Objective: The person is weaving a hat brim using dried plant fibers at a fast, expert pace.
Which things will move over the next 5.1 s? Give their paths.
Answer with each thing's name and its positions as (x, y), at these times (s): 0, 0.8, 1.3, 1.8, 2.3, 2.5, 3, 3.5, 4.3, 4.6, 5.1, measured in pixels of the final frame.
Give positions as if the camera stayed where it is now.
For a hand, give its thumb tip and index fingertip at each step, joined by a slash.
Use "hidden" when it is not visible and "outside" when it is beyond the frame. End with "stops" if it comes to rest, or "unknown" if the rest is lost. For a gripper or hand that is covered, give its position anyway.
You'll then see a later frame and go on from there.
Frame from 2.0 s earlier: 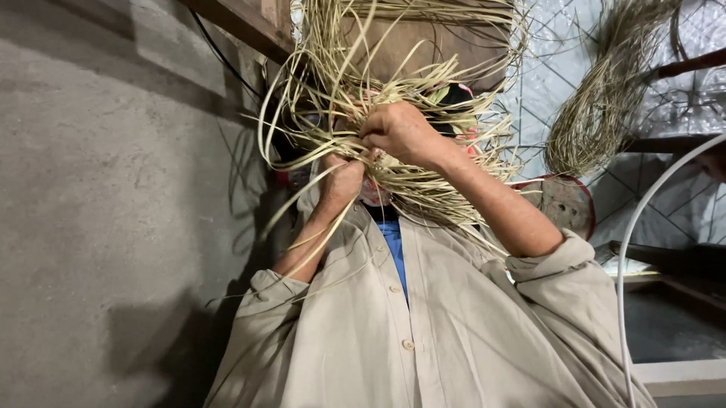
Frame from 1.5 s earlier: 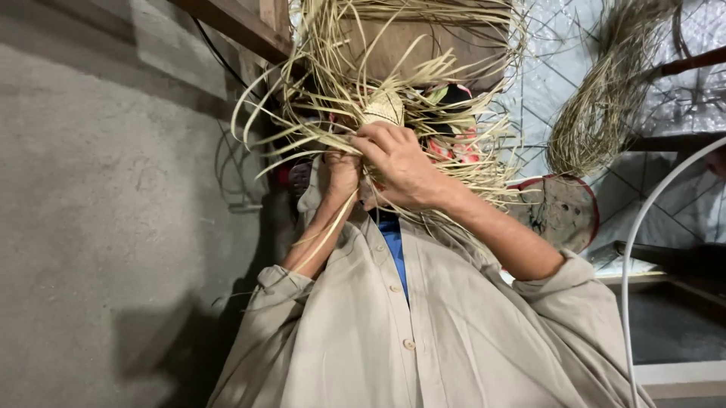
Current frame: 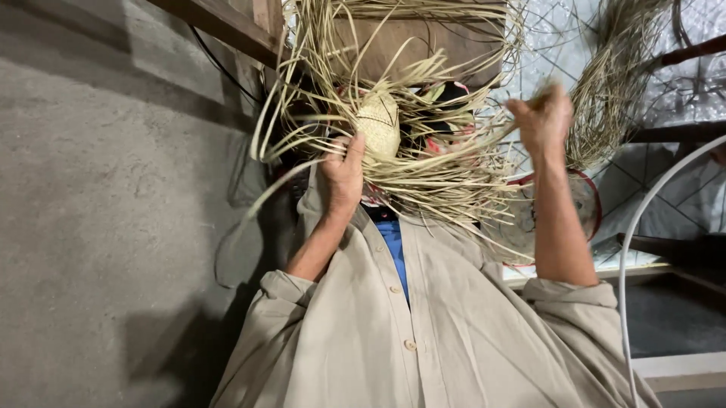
left hand: (365, 138)/(366, 147) (266, 99)/(278, 114) (374, 142)/(370, 136) (370, 139)/(360, 132) (360, 144)/(355, 146) (355, 138)/(350, 147) (351, 166)/(349, 173) (355, 163)/(356, 165) (356, 165)/(355, 165) (356, 167)/(354, 165) (351, 162)/(350, 159)
right hand: (507, 102)/(534, 92) (383, 175)/(398, 191) (383, 175)/(388, 186) (368, 142)/(358, 130) (317, 189)/(316, 184) (281, 268)/(289, 266) (380, 161)/(384, 166) (376, 161)/(379, 167) (391, 179)/(391, 156) (371, 158)/(363, 135) (340, 159)/(342, 162)

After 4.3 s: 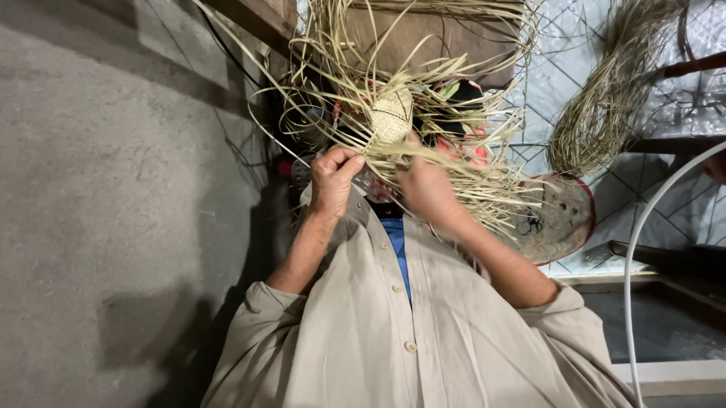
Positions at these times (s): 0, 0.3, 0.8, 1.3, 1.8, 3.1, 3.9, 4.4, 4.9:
left hand: (366, 159)/(365, 159) (365, 160)/(364, 158) (361, 155)/(360, 152) (365, 154)/(364, 157) (366, 144)/(365, 145) (365, 142)/(368, 148) (363, 151)/(369, 146) (372, 153)/(376, 141) (365, 148)/(366, 134)
right hand: (402, 174)/(404, 151) (385, 152)/(379, 128) (351, 152)/(354, 155) (358, 145)/(358, 149) (361, 148)/(371, 142) (372, 158)/(374, 149) (368, 141)/(374, 138) (353, 152)/(361, 138) (373, 147)/(373, 144)

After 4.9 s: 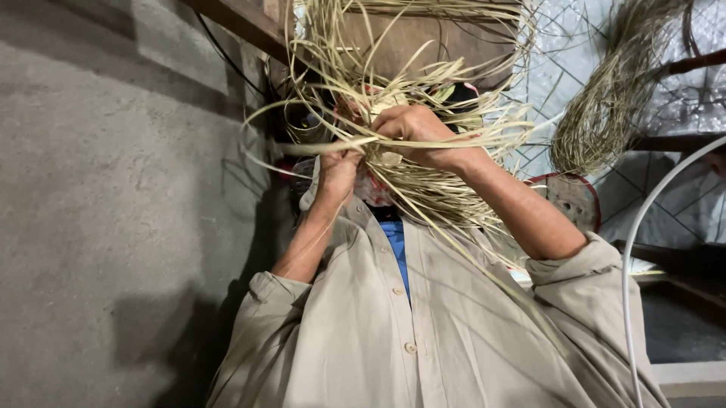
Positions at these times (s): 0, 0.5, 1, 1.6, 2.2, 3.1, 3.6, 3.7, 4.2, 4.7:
left hand: (365, 152)/(366, 138) (382, 152)/(380, 139) (373, 155)/(372, 140) (365, 150)/(360, 142) (369, 143)/(371, 140) (376, 140)/(376, 144) (370, 138)/(359, 157) (371, 139)/(360, 153) (363, 138)/(358, 140) (283, 117)/(306, 129)
right hand: (372, 152)/(372, 149) (351, 138)/(361, 137) (385, 156)/(376, 144) (368, 133)/(372, 135) (373, 148)/(372, 147) (359, 160)/(363, 153) (522, 70)/(531, 63) (512, 86)/(620, 50) (392, 183)/(402, 187) (398, 178)/(405, 189)

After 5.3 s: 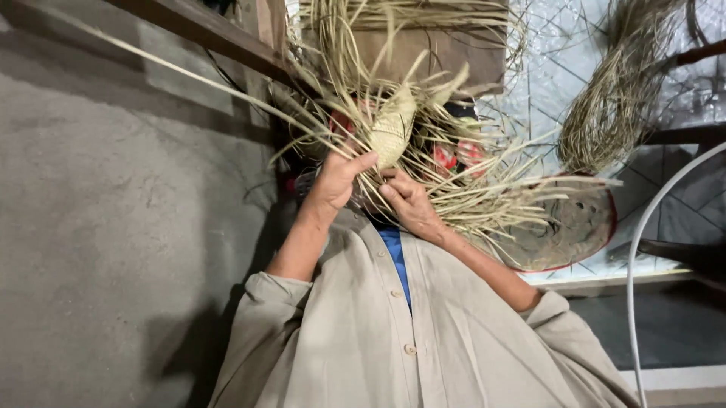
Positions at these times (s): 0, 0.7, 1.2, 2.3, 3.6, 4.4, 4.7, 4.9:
partly woven straw hat with loose fiber ends: (390, 129) (389, 129) (386, 130) (383, 133) (379, 137) stops
left hand: (382, 151)/(375, 126) (377, 148)/(366, 134) (371, 153)/(366, 142) (369, 190)/(370, 203) (357, 172)/(355, 171) (357, 174)/(354, 172) (360, 176)/(356, 174) (355, 170)/(351, 173)
right hand: (383, 187)/(386, 199) (378, 181)/(385, 170) (366, 154)/(360, 145) (376, 170)/(383, 180) (364, 196)/(355, 174) (382, 194)/(383, 158) (353, 178)/(347, 172) (347, 171)/(348, 168)

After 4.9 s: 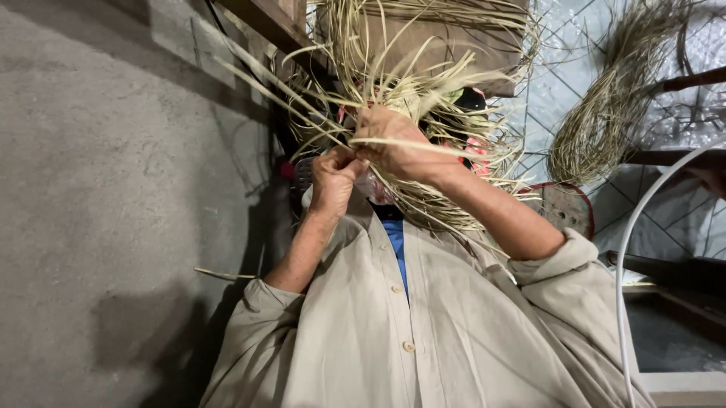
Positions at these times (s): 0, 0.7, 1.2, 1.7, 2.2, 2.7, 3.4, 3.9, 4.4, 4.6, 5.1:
left hand: (368, 158)/(364, 160) (366, 158)/(366, 162) (373, 149)/(370, 150) (370, 147)/(373, 146) (374, 149)/(373, 148) (361, 149)/(367, 150) (374, 147)/(372, 156) (389, 157)/(384, 148) (370, 146)/(371, 147) (376, 146)/(372, 143) (370, 149)/(369, 150)
right hand: (361, 158)/(363, 154) (353, 148)/(377, 145) (369, 151)/(373, 153) (375, 151)/(380, 148) (365, 145)/(364, 144) (374, 156)/(372, 153) (368, 144)/(377, 147) (368, 143)/(367, 146) (375, 156)/(379, 152) (379, 150)/(377, 150) (372, 152)/(375, 144)

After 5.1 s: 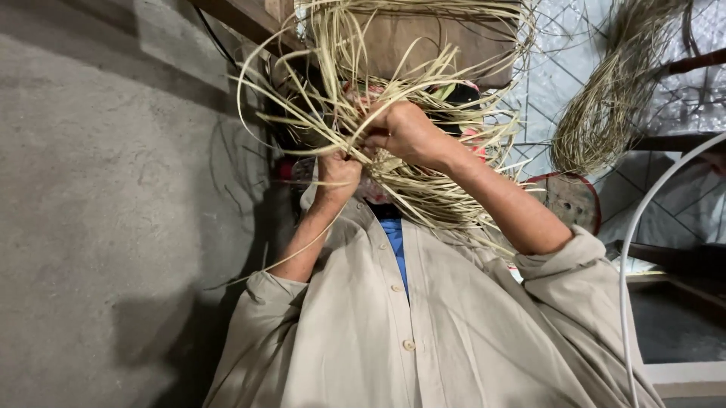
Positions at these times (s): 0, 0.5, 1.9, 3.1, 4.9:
left hand: (364, 149)/(363, 150) (384, 141)/(379, 141) (362, 151)/(360, 152) (336, 137)/(333, 141) unknown
right hand: (365, 153)/(367, 144) (364, 136)/(374, 143) (345, 184)/(351, 173) (394, 188)/(407, 190) (382, 186)/(390, 192)

